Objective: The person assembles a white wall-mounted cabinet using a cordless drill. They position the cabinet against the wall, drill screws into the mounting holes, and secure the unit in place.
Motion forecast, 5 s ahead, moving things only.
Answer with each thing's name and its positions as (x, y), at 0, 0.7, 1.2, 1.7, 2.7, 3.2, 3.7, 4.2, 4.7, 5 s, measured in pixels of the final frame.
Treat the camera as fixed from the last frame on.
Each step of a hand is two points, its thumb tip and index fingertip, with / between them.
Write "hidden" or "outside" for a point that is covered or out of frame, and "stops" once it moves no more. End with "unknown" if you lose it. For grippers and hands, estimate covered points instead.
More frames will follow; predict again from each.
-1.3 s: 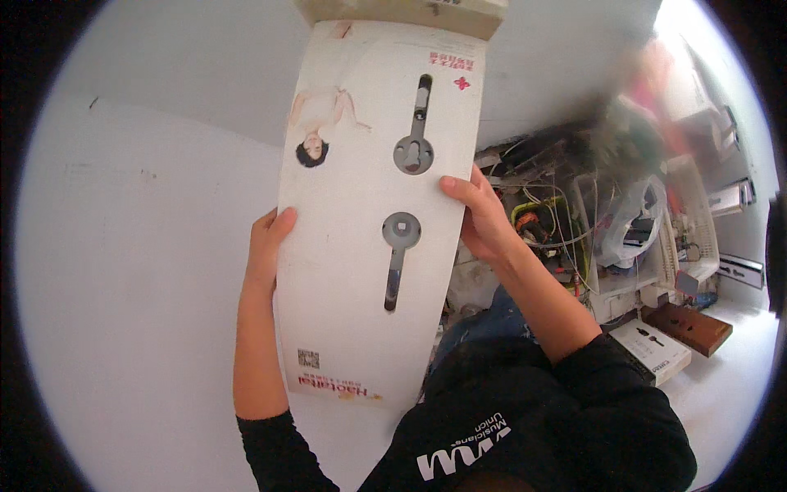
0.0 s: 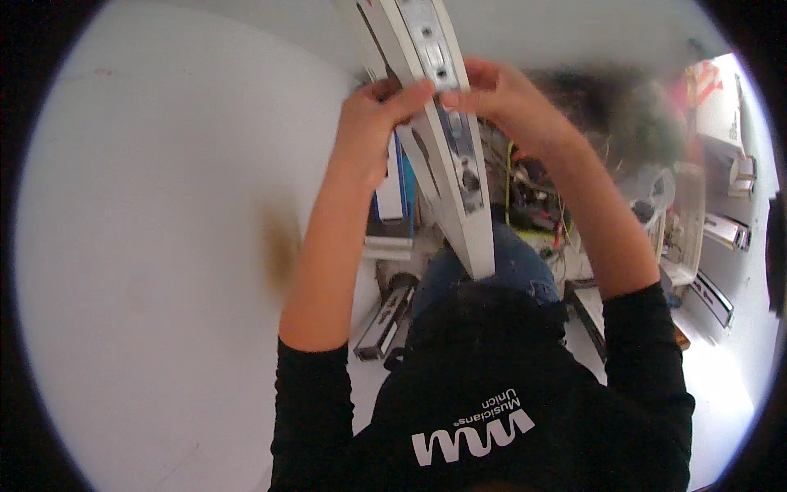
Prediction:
white door-lock display stand: (428, 105) (440, 116) (456, 90) (617, 118) (550, 314) (543, 306) (634, 284) (563, 234) (567, 214) (568, 219)
thin metal strip: hidden hidden hidden hidden (614, 128) (582, 183) hidden hidden hidden hidden
left hand: (426, 87)/(418, 82) (421, 78)/(425, 85) (449, 87)/(449, 89) (498, 57)/(507, 63) (608, 122)/(608, 124) (569, 187)/(563, 189) (558, 185)/(539, 194) (551, 152)/(518, 144) (594, 181)/(561, 157) (594, 189)/(557, 172)
right hand: (445, 98)/(426, 82) (434, 50)/(420, 77) (431, 72)/(443, 85) (611, 135)/(603, 130) (539, 333)/(543, 341) (538, 327)/(537, 337) (658, 340)/(654, 330) (572, 299)/(556, 274) (566, 276)/(556, 256) (570, 276)/(559, 264)

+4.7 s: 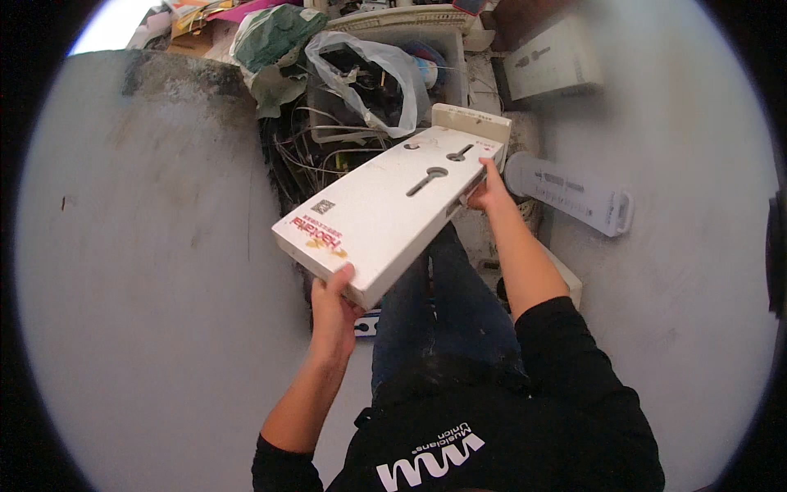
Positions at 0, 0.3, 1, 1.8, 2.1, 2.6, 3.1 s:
white door-lock display stand: (403, 203) (411, 188) (415, 192) (413, 192) (420, 197) (412, 203) (416, 209)
left hand: (344, 263)/(340, 259) (356, 234)/(359, 242) (387, 245)/(380, 218) (404, 253)/(386, 227) (415, 265)/(410, 254) (407, 307)/(399, 289) (405, 304)/(399, 295)
right hand: (481, 155)/(462, 163) (482, 142)/(471, 155) (482, 160)/(488, 157) (473, 169)/(481, 173) (486, 186)/(490, 189) (459, 193)/(456, 189) (477, 220)/(452, 189)

